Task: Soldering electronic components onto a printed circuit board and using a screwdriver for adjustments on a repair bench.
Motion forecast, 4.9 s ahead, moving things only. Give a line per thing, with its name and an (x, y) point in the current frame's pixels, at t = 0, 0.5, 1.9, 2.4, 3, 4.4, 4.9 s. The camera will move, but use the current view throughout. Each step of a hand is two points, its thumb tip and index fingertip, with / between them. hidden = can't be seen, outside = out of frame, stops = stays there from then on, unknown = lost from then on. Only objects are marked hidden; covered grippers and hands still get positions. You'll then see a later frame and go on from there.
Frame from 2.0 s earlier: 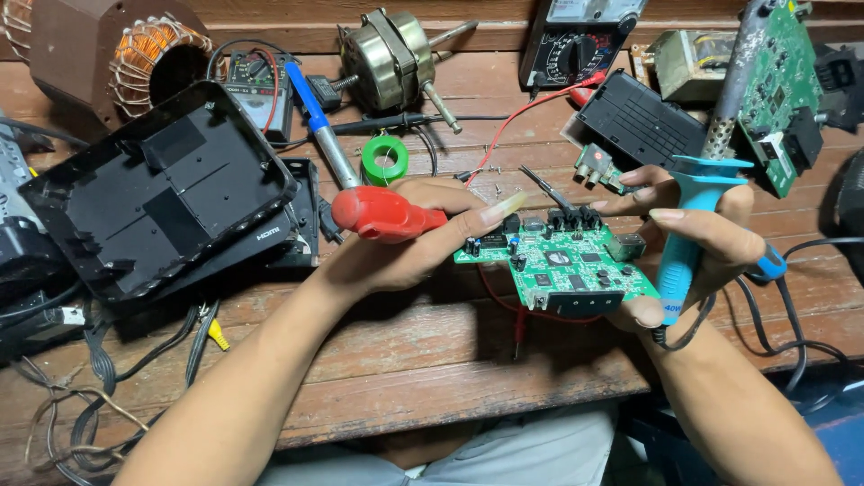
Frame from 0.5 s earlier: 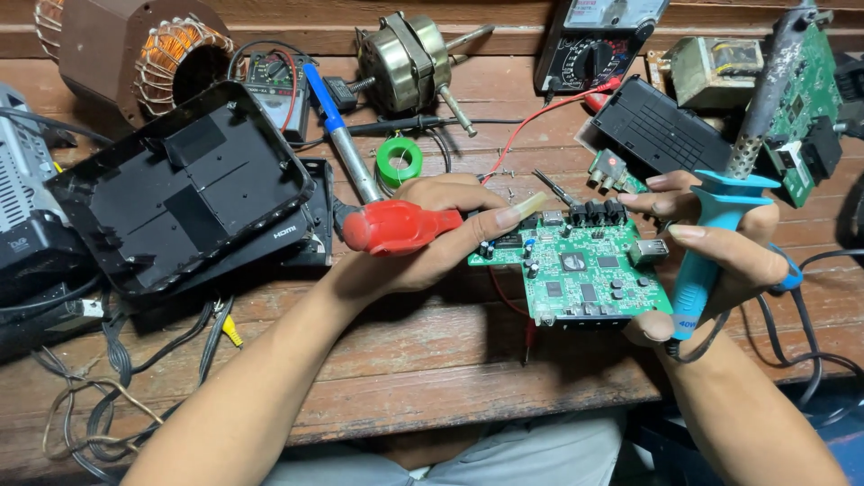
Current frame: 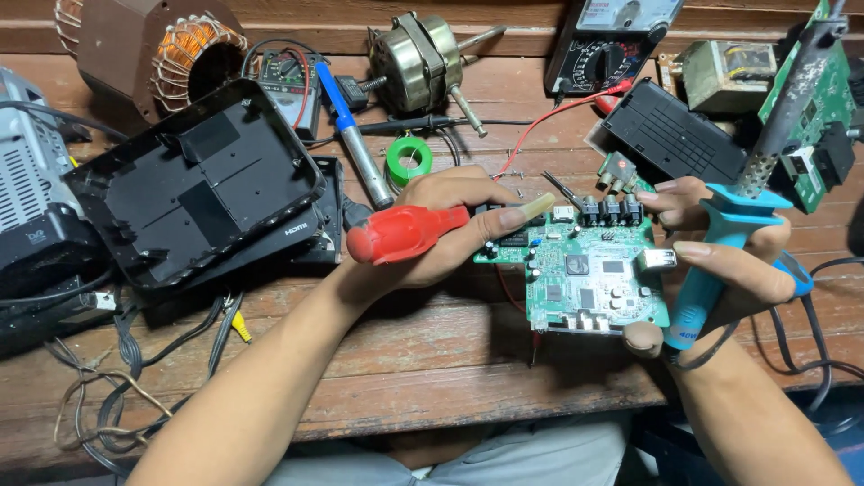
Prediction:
green L-shaped circuit board with ports: (586, 267) (586, 266) (599, 223) (595, 219) (595, 216) (559, 218) (563, 212)
red-handled screwdriver: (431, 225) (432, 226) (458, 286) (455, 280) (455, 275) (405, 200) (398, 194)
blue soldering iron: (743, 209) (741, 210) (729, 159) (723, 160) (730, 167) (732, 174) (724, 173)
left hand: (520, 218)/(527, 214) (520, 217)/(530, 210) (508, 218)/(539, 202) (513, 233)/(538, 190) (513, 205)/(529, 176) (475, 155)/(495, 186) (468, 150)/(490, 180)
right hand: (632, 342)/(686, 252) (634, 341)/(685, 251) (619, 233)/(696, 193) (622, 252)/(687, 202) (614, 260)/(690, 213) (629, 256)/(703, 212) (613, 280)/(694, 214)

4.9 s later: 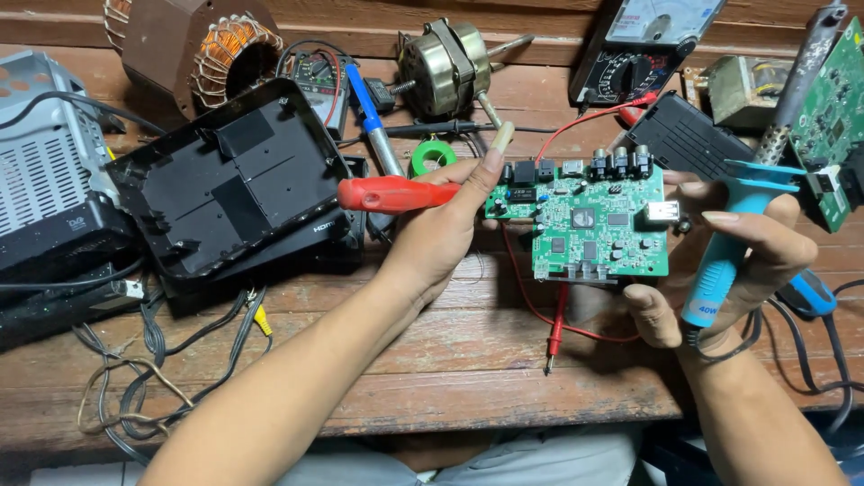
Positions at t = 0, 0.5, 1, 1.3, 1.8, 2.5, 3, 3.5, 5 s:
green L-shaped circuit board with ports: (589, 219) (582, 258) (612, 243) (586, 232) (594, 214) (604, 192) (613, 195) (618, 205) (583, 196)
red-handled screwdriver: (424, 194) (435, 203) (456, 228) (498, 274) (471, 251) (446, 224) (450, 232) (467, 259) (437, 202)
blue soldering iron: (756, 185) (718, 199) (744, 219) (679, 205) (721, 190) (769, 188) (785, 196) (793, 203) (762, 169)
left hand: (497, 153)/(515, 185) (514, 164)/(538, 161) (534, 194)/(544, 168) (579, 279)/(580, 205) (553, 224)/(563, 193) (507, 188)/(541, 181) (516, 196)/(546, 183) (512, 205)/(563, 195) (517, 165)/(529, 148)
right hand: (638, 288)/(724, 225) (583, 346)/(687, 237) (662, 292)/(689, 221) (574, 280)/(648, 248) (568, 276)/(686, 234) (675, 210)/(735, 221) (693, 224)/(746, 235) (710, 225)/(760, 244) (629, 224)/(688, 210)

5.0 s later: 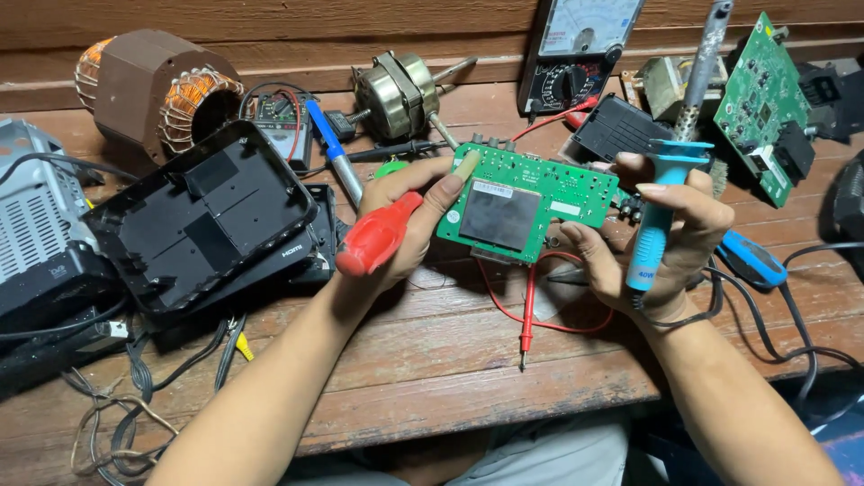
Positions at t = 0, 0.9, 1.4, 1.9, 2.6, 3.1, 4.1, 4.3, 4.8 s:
green L-shaped circuit board with ports: (527, 200) (526, 210) (520, 219) (510, 212) (475, 202) (465, 205) (493, 199) stops
red-handled screwdriver: (394, 219) (398, 213) (387, 217) (381, 208) (361, 196) (357, 197) (374, 213) (377, 222) (380, 221)
blue soldering iron: (676, 159) (661, 174) (648, 177) (644, 181) (602, 211) (594, 215) (617, 216) stops
left hand: (461, 178)/(473, 161) (460, 176)/(473, 186) (453, 169)/(446, 208) (448, 160)/(454, 191) (425, 152)/(429, 134) (417, 147)/(429, 140) (416, 163)/(433, 149) (416, 169)/(433, 172) (416, 169)/(440, 157)
right hand: (573, 220)/(620, 202) (579, 236)/(650, 203) (583, 237)/(644, 205) (568, 245)/(636, 212) (528, 276)/(594, 241) (524, 277)/(591, 249) (548, 240)/(593, 260) (550, 242)/(590, 261) (553, 240)/(595, 255)

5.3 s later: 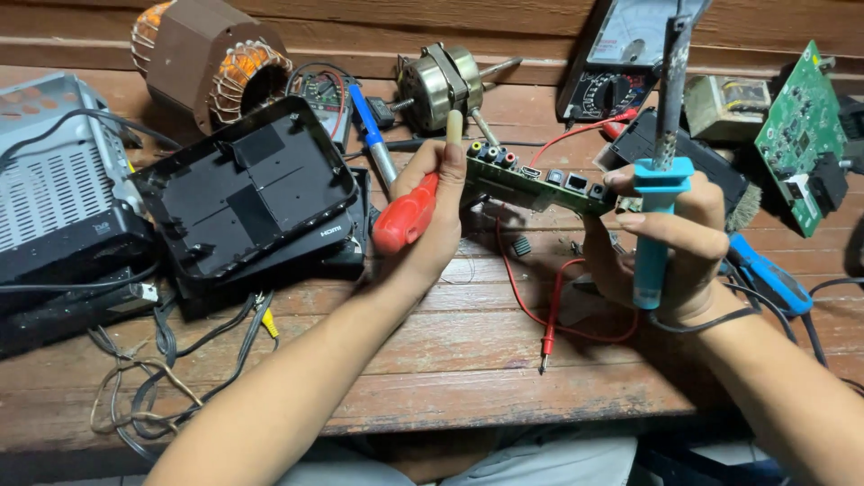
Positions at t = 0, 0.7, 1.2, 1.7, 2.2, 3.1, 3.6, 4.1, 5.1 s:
green L-shaped circuit board with ports: (532, 186) (559, 180) (536, 194) (534, 197) (535, 195) (562, 178) (579, 159) (594, 143) (703, 91)
red-handled screwdriver: (419, 203) (439, 208) (413, 206) (416, 210) (427, 211) (414, 211) (403, 203) (418, 194) (488, 209)
blue soldering iron: (661, 182) (706, 145) (651, 152) (639, 151) (641, 146) (693, 132) (721, 123) (748, 112) (847, 170)
left hand: (455, 144)/(462, 177) (489, 157)/(501, 179) (469, 147)/(466, 190) (468, 151)/(461, 196) (469, 155)/(460, 202) (453, 160)/(464, 147) (468, 148)/(438, 139) (471, 155)/(438, 134) (502, 222)/(470, 218)
right hand: (600, 217)/(641, 227) (633, 198)/(693, 181) (595, 229)/(654, 177) (586, 222)/(638, 178) (586, 216)/(647, 172) (625, 201)/(696, 162) (639, 188)/(716, 152) (656, 176)/(725, 142) (754, 147)/(847, 103)

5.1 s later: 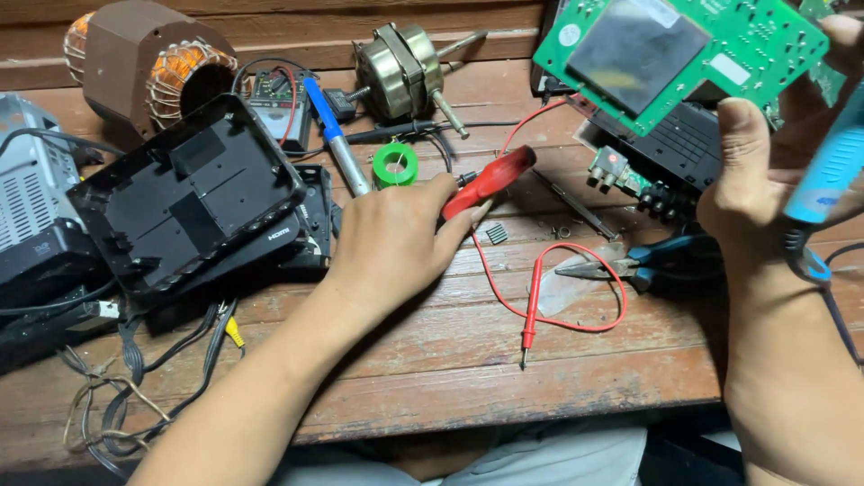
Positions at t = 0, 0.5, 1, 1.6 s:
green L-shaped circuit board with ports: (672, 43) (668, 57) (628, 76) (616, 83)
red-handled screwdriver: (466, 198) (474, 205) (446, 221) (446, 221)
blue soldering iron: (851, 119) outside (855, 48) (848, 52)
left hand: (471, 212)/(437, 211) (492, 216)/(451, 200) (583, 230)/(592, 219) (572, 212)/(588, 183)
right hand: (740, 103)/(843, 36) (729, 112)/(854, 80) (697, 129)/(828, 94) (683, 134)/(814, 105)

